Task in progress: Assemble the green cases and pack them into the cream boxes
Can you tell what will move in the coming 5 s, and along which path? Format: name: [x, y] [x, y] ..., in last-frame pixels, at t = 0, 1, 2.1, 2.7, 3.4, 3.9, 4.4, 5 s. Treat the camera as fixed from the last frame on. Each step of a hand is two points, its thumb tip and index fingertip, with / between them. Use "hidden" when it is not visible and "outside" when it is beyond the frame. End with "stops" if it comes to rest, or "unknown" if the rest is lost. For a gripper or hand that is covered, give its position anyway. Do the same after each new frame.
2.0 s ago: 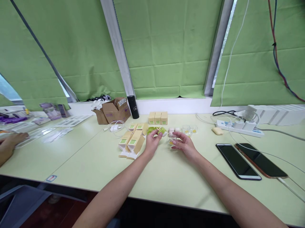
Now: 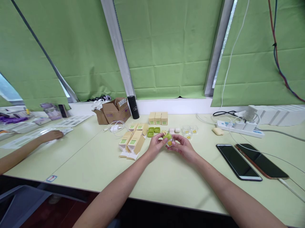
clear plastic case with yellow piece: [170, 142] [171, 141] [177, 134] [170, 140] [169, 145] [170, 147] stops
green case insert: [167, 136] [171, 137] [175, 133] [170, 138] [169, 142] [170, 144] stops
left hand: [169, 138]/[170, 135] [172, 143]/[168, 134] [168, 138]/[166, 134] [174, 144]/[170, 133] [172, 149]/[171, 140] [172, 151]/[172, 141] [147, 133]/[145, 132] [143, 145]/[138, 139]
right hand: [172, 142]/[171, 137] [172, 140]/[174, 134] [181, 133]/[180, 130] [172, 143]/[176, 129] [181, 136]/[182, 129] [180, 136]/[179, 132] stops

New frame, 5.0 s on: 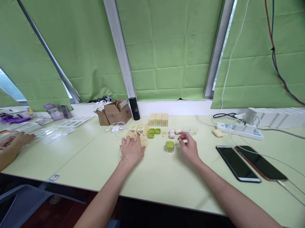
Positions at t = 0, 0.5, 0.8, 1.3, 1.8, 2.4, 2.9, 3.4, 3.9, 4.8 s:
cream box with green label: [141, 140] [153, 131] [167, 127] [176, 129] [172, 134] [173, 139] [167, 137] [160, 125] [168, 131] [172, 132]
left hand: [144, 146]/[139, 140] [152, 137]/[149, 131] [169, 134]/[165, 128] [169, 134]/[176, 128] [164, 135]/[167, 126] [166, 142]/[168, 145] [170, 141]/[162, 133] [160, 130]/[151, 122] [165, 130]/[158, 126] [170, 141]/[170, 131]
right hand: [180, 138]/[178, 135] [178, 139]/[176, 135] [171, 141]/[171, 134] [176, 137]/[178, 132] [176, 142]/[178, 130] [181, 140]/[180, 130] [180, 139]/[179, 131] [179, 140]/[178, 132] [177, 143]/[175, 132] [177, 140]/[176, 131]

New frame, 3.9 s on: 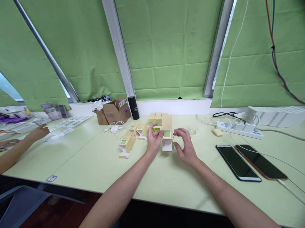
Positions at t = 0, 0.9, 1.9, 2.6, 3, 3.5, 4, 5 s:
left hand: [164, 130]/[157, 125] [170, 140]/[169, 131] [169, 138]/[169, 131] [170, 139]/[170, 131] [172, 144]/[171, 128] [173, 143]/[170, 128] [170, 139]/[167, 130] [169, 138]/[166, 131]

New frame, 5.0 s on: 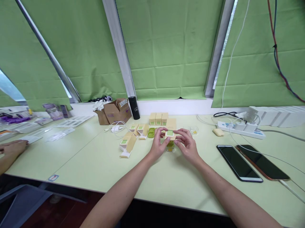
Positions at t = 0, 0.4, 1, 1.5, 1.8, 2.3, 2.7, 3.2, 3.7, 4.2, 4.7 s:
clear plastic case with yellow piece: [171, 149] [171, 149] [171, 149] [171, 149] [171, 149] [171, 149] [170, 149] [173, 146] [179, 144] stops
green case insert: [171, 145] [171, 145] [171, 145] [171, 145] [171, 145] [171, 145] [170, 145] [173, 143] [179, 141] stops
cream box with green label: [171, 131] [171, 131] [171, 130] [171, 130] [172, 128] [168, 128] [162, 127] [162, 132] [170, 141] stops
left hand: [169, 138]/[167, 131] [171, 140]/[168, 131] [171, 138]/[168, 132] [171, 140]/[169, 133] [171, 141]/[170, 132] [169, 137]/[164, 126] [165, 132]/[160, 128] [163, 137]/[159, 130] [168, 148]/[167, 137] [166, 135]/[167, 135] [165, 137]/[166, 132]
right hand: [175, 140]/[174, 132] [175, 140]/[175, 132] [175, 139]/[174, 133] [176, 137]/[175, 133] [176, 137]/[182, 128] [175, 141]/[179, 127] [173, 145]/[169, 134] [176, 148]/[171, 140] [181, 145]/[179, 140] stops

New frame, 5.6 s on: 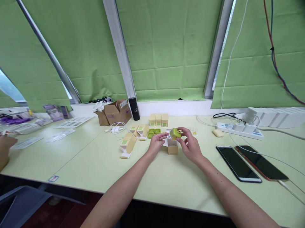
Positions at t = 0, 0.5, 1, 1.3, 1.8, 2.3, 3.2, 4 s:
clear plastic case with yellow piece: [174, 136] [173, 140] [173, 143] hidden hidden hidden hidden hidden
green case insert: [176, 133] [174, 137] [173, 140] [172, 143] [172, 144] stops
left hand: [165, 143]/[169, 134] [165, 144]/[169, 135] [165, 143]/[169, 135] [165, 144]/[169, 135] [165, 144]/[169, 135] [165, 144]/[169, 135] [164, 143]/[169, 135] [172, 141]/[169, 136]
right hand: [178, 138]/[179, 129] [177, 140]/[176, 133] [177, 144]/[174, 139] [176, 142]/[174, 142] [175, 142]/[174, 144] [175, 143]/[173, 144] [184, 143]/[179, 136] [183, 143]/[179, 134]

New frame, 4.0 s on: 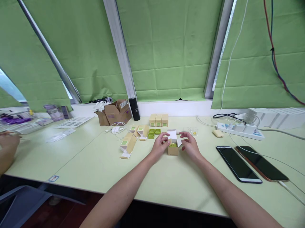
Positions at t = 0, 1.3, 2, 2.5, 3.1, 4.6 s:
right hand: [183, 143]/[179, 135] [176, 141]/[178, 135] [175, 142]/[177, 136] [175, 142]/[177, 136] [178, 141]/[178, 141] [178, 147]/[177, 148]

